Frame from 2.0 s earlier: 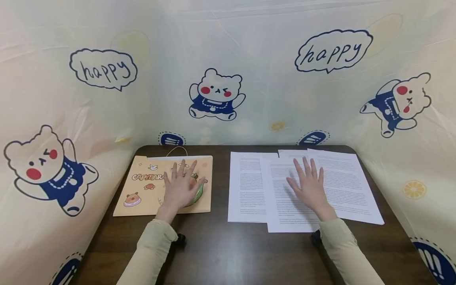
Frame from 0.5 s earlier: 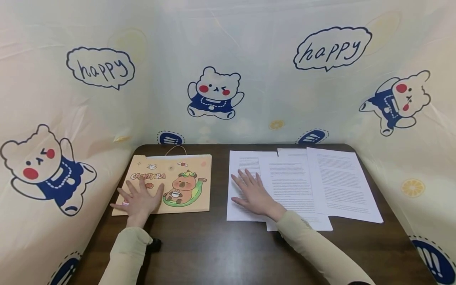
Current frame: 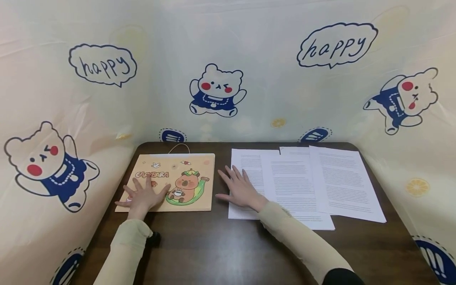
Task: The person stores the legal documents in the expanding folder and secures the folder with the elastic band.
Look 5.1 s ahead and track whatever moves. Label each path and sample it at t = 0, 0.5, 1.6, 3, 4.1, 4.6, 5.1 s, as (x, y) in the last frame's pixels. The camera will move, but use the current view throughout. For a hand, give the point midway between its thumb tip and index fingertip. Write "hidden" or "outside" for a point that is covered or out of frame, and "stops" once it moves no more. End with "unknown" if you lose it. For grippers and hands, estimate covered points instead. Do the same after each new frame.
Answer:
orange capybara expanding folder: (169, 181) (171, 184) (177, 187) (180, 189) (182, 198) (186, 199) (189, 198)
left hand: (152, 180) (155, 180) (160, 180) (163, 176) (173, 176) (183, 175) (190, 175)
right hand: (210, 184) (202, 191) (200, 205) (209, 195) (209, 230) (212, 245) (215, 250)

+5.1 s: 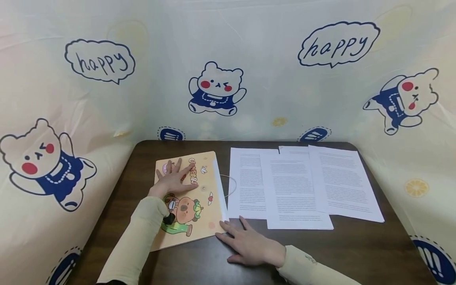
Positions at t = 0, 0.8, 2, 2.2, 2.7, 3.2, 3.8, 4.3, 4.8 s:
orange capybara expanding folder: (188, 197) (196, 196) (203, 197) stops
left hand: (189, 174) (196, 175) (204, 176) (208, 177) (225, 178) (226, 180) (224, 177) (225, 176) (220, 183)
right hand: (214, 249) (216, 256) (229, 235) (236, 222) (230, 215) (228, 218) unknown

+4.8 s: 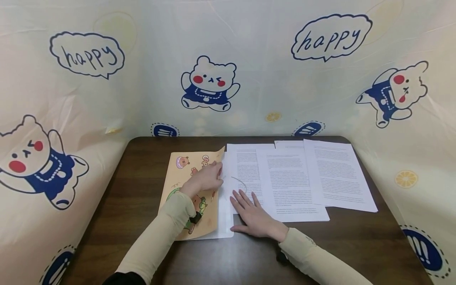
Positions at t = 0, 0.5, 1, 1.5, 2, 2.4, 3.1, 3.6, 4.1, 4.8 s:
left hand: (215, 178) (213, 166) (202, 158) (189, 152) (177, 150) (171, 150) (171, 153) stops

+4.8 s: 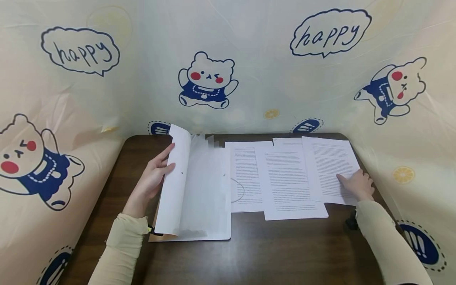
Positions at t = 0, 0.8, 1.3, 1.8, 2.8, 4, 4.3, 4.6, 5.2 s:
stack of printed documents: (337, 170) (336, 170) (334, 170) (328, 167) (317, 161) (261, 168) (246, 180) (238, 180) (229, 178)
left hand: (167, 153) (169, 153) (170, 153) (171, 153) (172, 153) (174, 153) (176, 153) stops
right hand: (346, 174) (350, 179) (355, 179) unknown

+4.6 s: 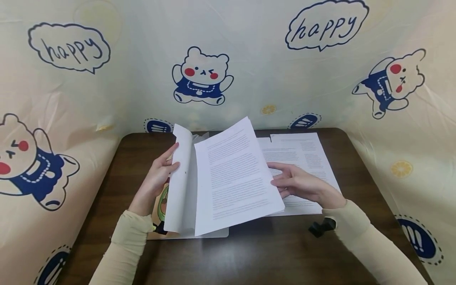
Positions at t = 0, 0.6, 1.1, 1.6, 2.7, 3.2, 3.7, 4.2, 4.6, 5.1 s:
stack of printed documents: (232, 178) (223, 176) (220, 175) (217, 174) (205, 177) (201, 180) (202, 180) (200, 181) stops
right hand: (260, 175) (250, 173) (247, 170) (242, 170) (220, 177) (212, 180) (214, 187) (212, 191) (208, 189) (208, 196)

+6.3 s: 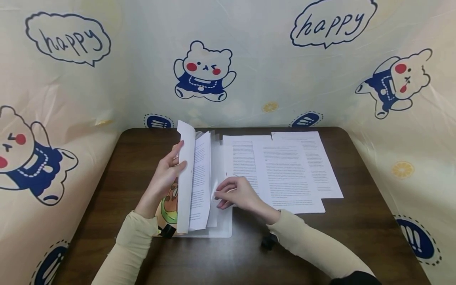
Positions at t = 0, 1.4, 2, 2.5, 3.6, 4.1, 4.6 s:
right hand: (209, 195) (295, 158) (301, 161) (301, 166) (301, 177) stops

